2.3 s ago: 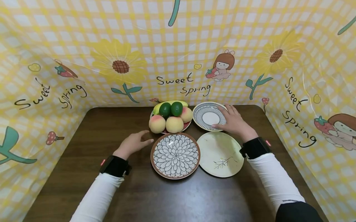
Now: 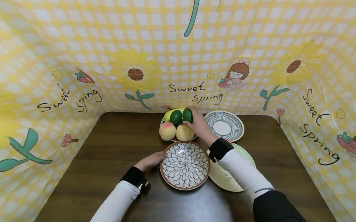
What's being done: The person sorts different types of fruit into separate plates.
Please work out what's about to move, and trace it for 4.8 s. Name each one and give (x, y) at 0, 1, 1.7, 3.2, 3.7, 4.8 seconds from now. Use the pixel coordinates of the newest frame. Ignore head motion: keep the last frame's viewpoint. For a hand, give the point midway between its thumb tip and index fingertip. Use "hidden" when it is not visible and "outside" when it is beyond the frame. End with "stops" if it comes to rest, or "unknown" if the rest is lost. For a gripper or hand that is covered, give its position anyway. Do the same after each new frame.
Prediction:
green avocado: (187, 115) (184, 168) (185, 164) stops
green avocado: (176, 117) (176, 117) (176, 117) (174, 116) (176, 112) (196, 150)
right hand: (181, 114) (177, 169) (175, 162) (166, 115) (169, 110) (187, 150)

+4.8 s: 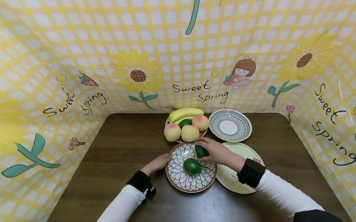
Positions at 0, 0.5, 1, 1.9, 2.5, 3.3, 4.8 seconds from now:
green avocado: (201, 151) (201, 160) stops
green avocado: (185, 123) (185, 123) (185, 123) (185, 123) hidden hidden (176, 132)
right hand: (192, 151) (192, 160) (193, 160) (179, 117) (177, 123) (178, 125) (169, 130)

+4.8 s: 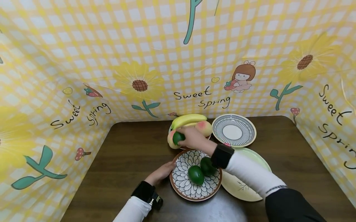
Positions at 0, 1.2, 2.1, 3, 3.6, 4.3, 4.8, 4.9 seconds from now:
green avocado: (179, 138) (182, 176) stops
yellow-pink peach: (192, 139) (192, 139) (192, 139) (196, 139) (197, 139) (197, 139) (213, 142) (222, 141)
left hand: (172, 162) (172, 163) (161, 155) (190, 131) (194, 136) (194, 139) (209, 139) (217, 140)
right hand: (172, 136) (230, 153) (261, 169) stops

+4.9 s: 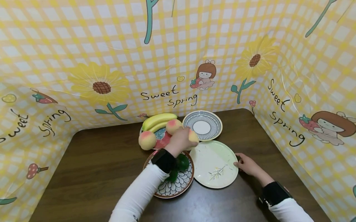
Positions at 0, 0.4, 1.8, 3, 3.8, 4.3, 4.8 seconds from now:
yellow-pink peach: (191, 137) (223, 148) (227, 151) (223, 149) stops
yellow-pink peach: (147, 141) (147, 141) (147, 141) (149, 140) (149, 139) (156, 131) (192, 134)
left hand: (188, 137) (218, 148) (223, 149) (151, 131) (148, 136) (153, 129) (191, 134)

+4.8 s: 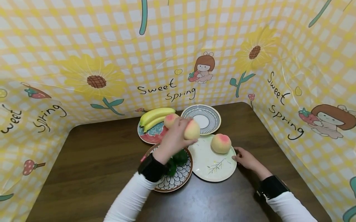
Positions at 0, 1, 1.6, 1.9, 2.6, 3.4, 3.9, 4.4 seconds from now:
yellow-pink peach: (191, 129) (227, 164) (230, 161) (231, 161) (228, 162) stops
left hand: (189, 129) (223, 163) (229, 162) (229, 162) (215, 127) (172, 116) (173, 118) (173, 119)

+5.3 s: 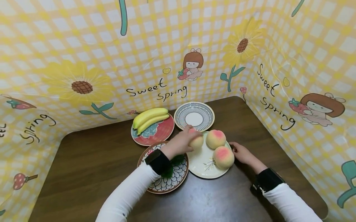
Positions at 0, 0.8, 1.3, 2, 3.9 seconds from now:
yellow-pink peach: (195, 140) (203, 155) stops
yellow banana: (150, 115) (150, 115) (150, 115) (151, 114) (203, 118)
left hand: (192, 142) (201, 157) (198, 152) (143, 111) (197, 119)
right hand: (224, 147) (223, 148) (223, 137) (205, 126) (203, 123)

